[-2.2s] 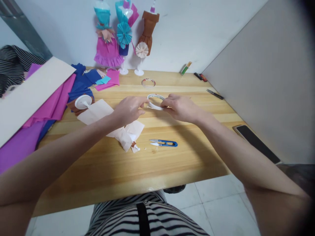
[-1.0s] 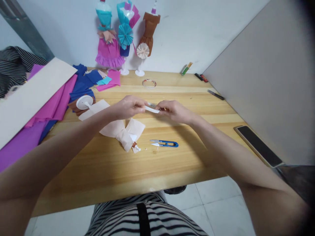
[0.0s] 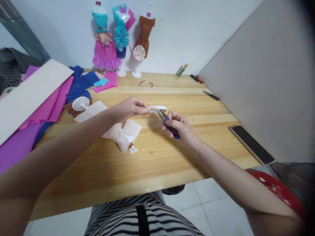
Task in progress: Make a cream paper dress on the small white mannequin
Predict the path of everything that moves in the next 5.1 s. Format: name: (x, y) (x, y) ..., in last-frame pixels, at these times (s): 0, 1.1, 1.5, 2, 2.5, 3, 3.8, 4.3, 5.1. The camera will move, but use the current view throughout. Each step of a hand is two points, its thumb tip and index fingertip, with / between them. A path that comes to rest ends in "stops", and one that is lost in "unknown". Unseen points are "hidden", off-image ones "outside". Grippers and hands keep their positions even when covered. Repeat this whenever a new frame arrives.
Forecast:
white tape roll: hidden (159, 105) (159, 103) (161, 103) (162, 101) (161, 99) (158, 97) (159, 95) (155, 92)
blue thread snips: (168, 123) (163, 116) (160, 116) (158, 114) (158, 113) (156, 114) (160, 101) (156, 99) (153, 97)
right hand: (164, 122)/(172, 122) (159, 113)/(166, 114) (161, 101)/(153, 112) (155, 102)/(153, 112) (155, 100)/(153, 111) (155, 102)/(150, 112) (157, 103)/(160, 103) (154, 100)/(156, 102) (150, 100)/(152, 102)

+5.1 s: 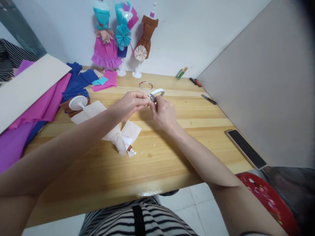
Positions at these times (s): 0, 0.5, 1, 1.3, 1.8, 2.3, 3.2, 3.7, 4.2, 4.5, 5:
white tape roll: (157, 94) (143, 100) (140, 104) (136, 104) (131, 108) stops
blue thread snips: (154, 100) (148, 114) (149, 121) stops
short strip of white tape: hidden hidden hidden hidden (131, 115) (127, 127) (131, 142) (128, 149) (124, 148) (123, 137) (124, 137)
left hand: (151, 103)/(151, 104) (143, 103)/(141, 106) (136, 111)/(136, 113) (132, 110)/(132, 112) (126, 122)/(125, 127) (119, 128)/(120, 132) (115, 126)/(119, 131) (119, 129)/(119, 135) (119, 129)/(116, 136) (118, 130)/(117, 134) (117, 130)/(116, 134)
right hand: (150, 102)/(152, 104) (146, 115)/(149, 116) (147, 113)/(145, 106) (141, 113)/(138, 107) (135, 117)/(132, 112) (131, 130)/(135, 136) (139, 149)/(140, 156) (138, 154)/(134, 160) (134, 152)/(130, 160) (129, 141)/(129, 149) (130, 142)/(131, 148)

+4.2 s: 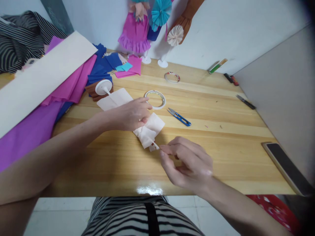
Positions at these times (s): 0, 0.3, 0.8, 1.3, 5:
short strip of white tape: (154, 142) (148, 129) (148, 130) (149, 130) hidden
right hand: (164, 149)/(162, 156) (157, 135)/(156, 143) (156, 136)/(156, 143) (159, 135)/(159, 142) (152, 136)/(149, 143)

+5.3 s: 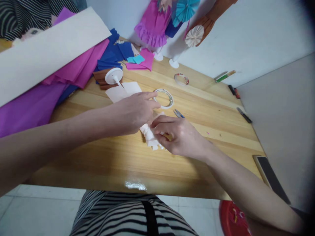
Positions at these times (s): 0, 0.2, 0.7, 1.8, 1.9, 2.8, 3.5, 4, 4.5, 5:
left hand: (148, 120)/(148, 126) (148, 123)/(151, 125) (146, 126)/(150, 128) (143, 127)/(142, 130) (142, 127)/(143, 130) (142, 125)/(142, 129) (143, 124)/(145, 128) (138, 113)/(147, 122) (143, 123)/(151, 124) (139, 123)/(149, 124)
right hand: (161, 134)/(157, 141) (161, 134)/(156, 140) (161, 132)/(159, 138) (176, 137)/(168, 127) (174, 135)/(165, 130) (171, 140)/(165, 137) (166, 137)/(163, 140) (168, 138)/(165, 140) (168, 137)/(165, 140) (177, 129)/(173, 127)

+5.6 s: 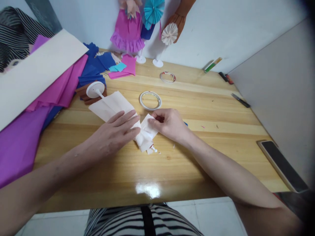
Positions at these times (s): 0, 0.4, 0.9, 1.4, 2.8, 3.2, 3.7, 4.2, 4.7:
right hand: (150, 121)/(153, 125) (142, 126)/(150, 132) (142, 132)/(145, 136) (143, 132)/(142, 136) (140, 134)/(142, 135) (140, 134)/(140, 136) (139, 132)/(144, 139) (140, 134)/(145, 134) (140, 136)/(143, 133)

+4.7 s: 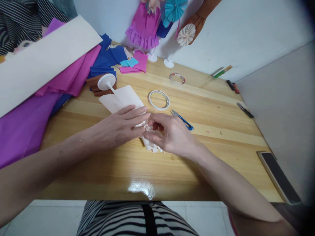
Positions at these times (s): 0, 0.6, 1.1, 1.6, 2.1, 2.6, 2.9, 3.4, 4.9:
right hand: (148, 133)/(152, 130) (153, 124)/(156, 128) (157, 122)/(159, 127) (157, 119)/(159, 122) (157, 117)/(160, 120) (156, 115)/(160, 121) (156, 114)/(160, 119) (153, 115)/(157, 120) (150, 123)/(156, 128)

